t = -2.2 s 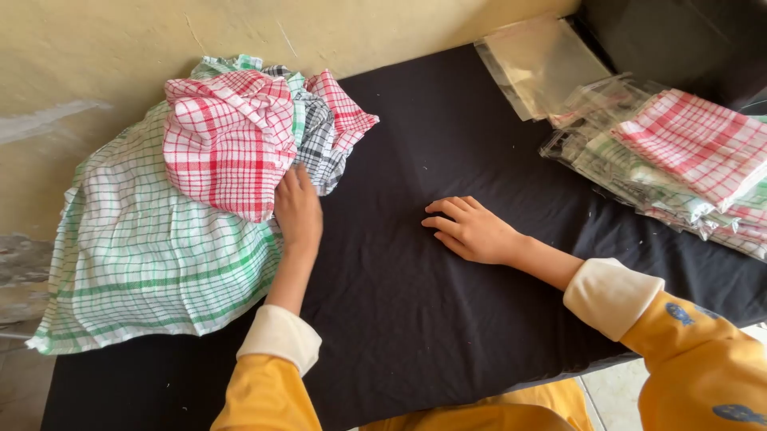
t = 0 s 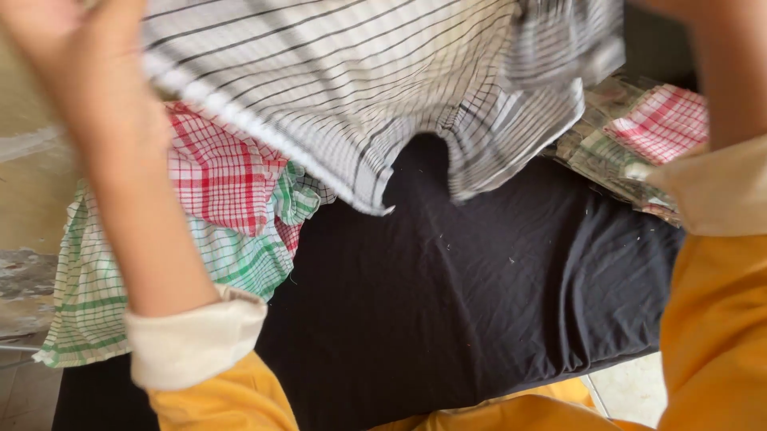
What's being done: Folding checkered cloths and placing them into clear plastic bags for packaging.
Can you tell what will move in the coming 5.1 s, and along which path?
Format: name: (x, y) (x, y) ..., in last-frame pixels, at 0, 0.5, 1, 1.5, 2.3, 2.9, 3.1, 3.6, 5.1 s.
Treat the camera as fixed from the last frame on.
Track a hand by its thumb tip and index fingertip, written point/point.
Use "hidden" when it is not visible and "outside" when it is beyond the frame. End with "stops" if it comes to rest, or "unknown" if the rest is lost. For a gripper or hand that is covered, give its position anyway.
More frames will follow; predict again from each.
black and white checkered cloth: hidden hidden (434, 219) (414, 230) (419, 230) (422, 233) (417, 229) (423, 221) (445, 243)

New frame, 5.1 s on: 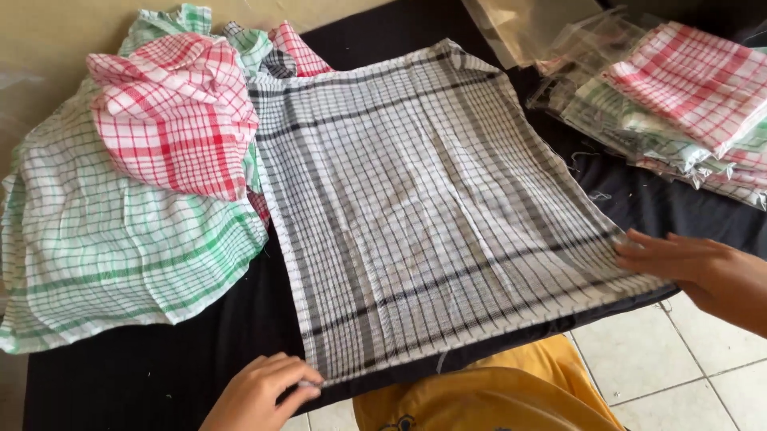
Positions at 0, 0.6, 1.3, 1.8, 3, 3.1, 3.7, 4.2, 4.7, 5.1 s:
black and white checkered cloth: (431, 210) (424, 206) (413, 191) (411, 184) (415, 180) (410, 181) (413, 180) (427, 207) stops
left hand: (318, 393)/(320, 385) (261, 258)/(261, 249) (269, 205)/(259, 197) (282, 195)/(266, 182) (352, 256)/(328, 220) (338, 229)/(313, 198) (294, 137)/(286, 126) (290, 278)/(298, 264) (296, 301)/(304, 291) (382, 217)/(376, 186)
right hand: (671, 273)/(614, 256) (594, 155)/(581, 148) (550, 114)/(552, 126) (524, 120)/(541, 106) (481, 199)/(478, 162) (485, 161)/(485, 131) (509, 75)/(506, 70) (595, 173)/(567, 163) (599, 216)/(570, 195) (458, 194)/(440, 170)

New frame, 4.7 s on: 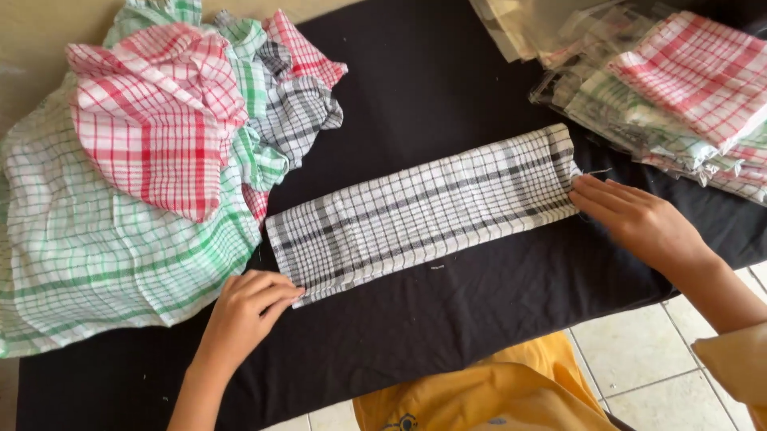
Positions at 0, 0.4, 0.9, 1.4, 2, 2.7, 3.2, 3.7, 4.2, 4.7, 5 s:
black and white checkered cloth: (425, 211) (426, 212) (424, 210) (425, 210) (428, 211) (435, 209) (468, 197) (471, 200) (473, 199) (474, 197) (449, 209)
left hand: (293, 305)/(301, 294) (381, 219)/(375, 187) (365, 232)/(340, 191) (309, 246)/(280, 217) (308, 294)/(282, 316) (369, 238)/(356, 210) (430, 244)/(446, 224) (421, 247)/(415, 210) (409, 236)/(390, 183) (393, 229)/(371, 216) (356, 237)/(339, 216)
right hand: (602, 216)/(572, 195) (459, 196)/(440, 170) (463, 198)/(458, 157) (527, 166)/(531, 124) (480, 277)/(462, 225) (486, 188)/(464, 178) (462, 197)/(457, 180) (440, 196)/(431, 168) (437, 225)/(442, 177) (489, 221)/(482, 171) (447, 279)/(428, 231)

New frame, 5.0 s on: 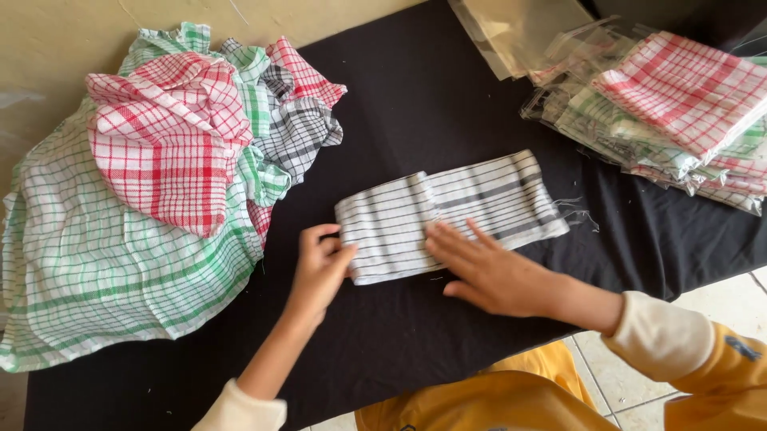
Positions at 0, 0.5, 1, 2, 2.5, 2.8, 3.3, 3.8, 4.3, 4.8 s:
black and white checkered cloth: (443, 220) (439, 218) (455, 205) (459, 220) (463, 214) (460, 217) stops
clear plastic bag: hidden hidden hidden hidden (520, 15) (515, 15) (410, 90) (369, 177) (359, 152) (336, 134)
left hand: (355, 248)/(338, 228) (462, 228)/(446, 190) (444, 233)/(434, 189) (454, 240)/(433, 190) (470, 245)/(433, 188) (470, 247)/(432, 192) (392, 204)/(407, 168) (332, 157)/(341, 149) (349, 157)/(357, 146) (316, 148)/(323, 135)
right hand: (443, 288)/(424, 241) (503, 170)/(458, 193) (488, 220)/(488, 211) (460, 213)/(460, 168) (509, 84)/(513, 65) (513, 66)/(514, 66) (407, 139)/(407, 140) (377, 261)/(390, 231) (400, 159)/(393, 149) (401, 171)/(389, 156)

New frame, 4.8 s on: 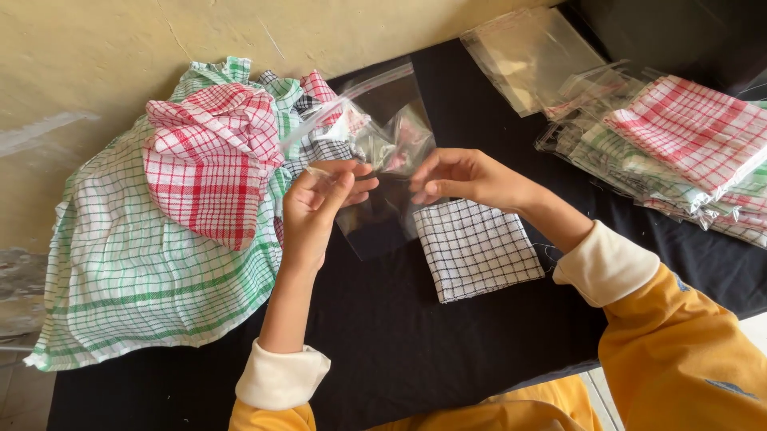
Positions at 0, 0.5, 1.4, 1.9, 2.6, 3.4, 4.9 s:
black and white checkered cloth: (477, 245) (477, 245) (480, 247) (521, 190) (476, 222) (480, 256) (475, 270)
clear plastic bag: (366, 162) (364, 194) (383, 319) (396, 310) (391, 314) (390, 322) (387, 323)
left hand: (347, 174)/(354, 162) (349, 185)/(362, 168) (392, 269)/(401, 271) (408, 272)/(411, 273) (413, 269)/(415, 271) (411, 254)/(419, 262) (413, 245)/(415, 244)
right hand: (423, 197)/(412, 183) (426, 188)/(406, 189) (455, 243)/(444, 212) (500, 187)/(485, 178) (455, 217)/(450, 210) (443, 250)/(433, 255) (418, 257)/(428, 260)

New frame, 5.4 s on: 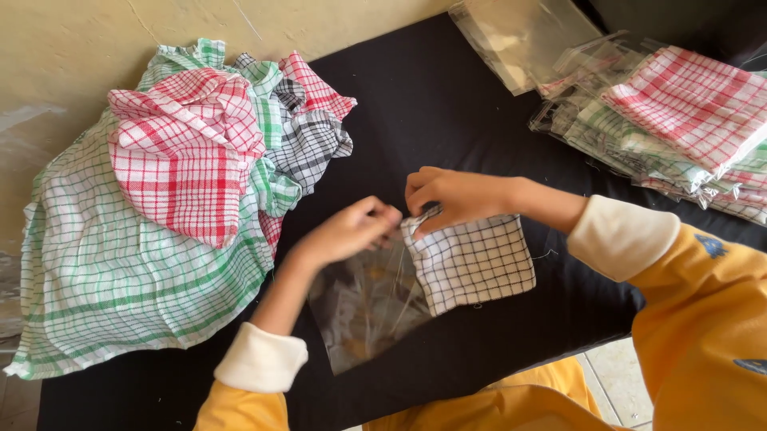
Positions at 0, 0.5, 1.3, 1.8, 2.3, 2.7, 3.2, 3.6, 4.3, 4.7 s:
black and white checkered cloth: (471, 257) (451, 183) (434, 202) (430, 188) (422, 191) (409, 191) (406, 198) (399, 212) (415, 208) (414, 195)
clear plastic bag: (369, 293) (367, 141) (393, 131) (398, 113) (399, 133) (394, 131) (383, 132) (370, 141) (390, 127) (397, 140)
left hand: (392, 213)/(391, 221) (323, 185)/(375, 183) (392, 190)/(375, 176) (388, 187)/(385, 182) (379, 187)/(376, 188) (377, 189)/(373, 189) (348, 158)/(386, 175) (349, 157)/(377, 156) (358, 173)/(399, 167) (363, 170)/(415, 164)
right hand: (417, 237)/(423, 221) (450, 147)/(461, 142) (446, 159)/(451, 161) (448, 149)/(453, 148) (445, 162)/(447, 156) (415, 229)/(405, 179) (422, 212)/(397, 201) (412, 231)/(389, 222) (416, 242)/(388, 211) (419, 233)/(395, 207)

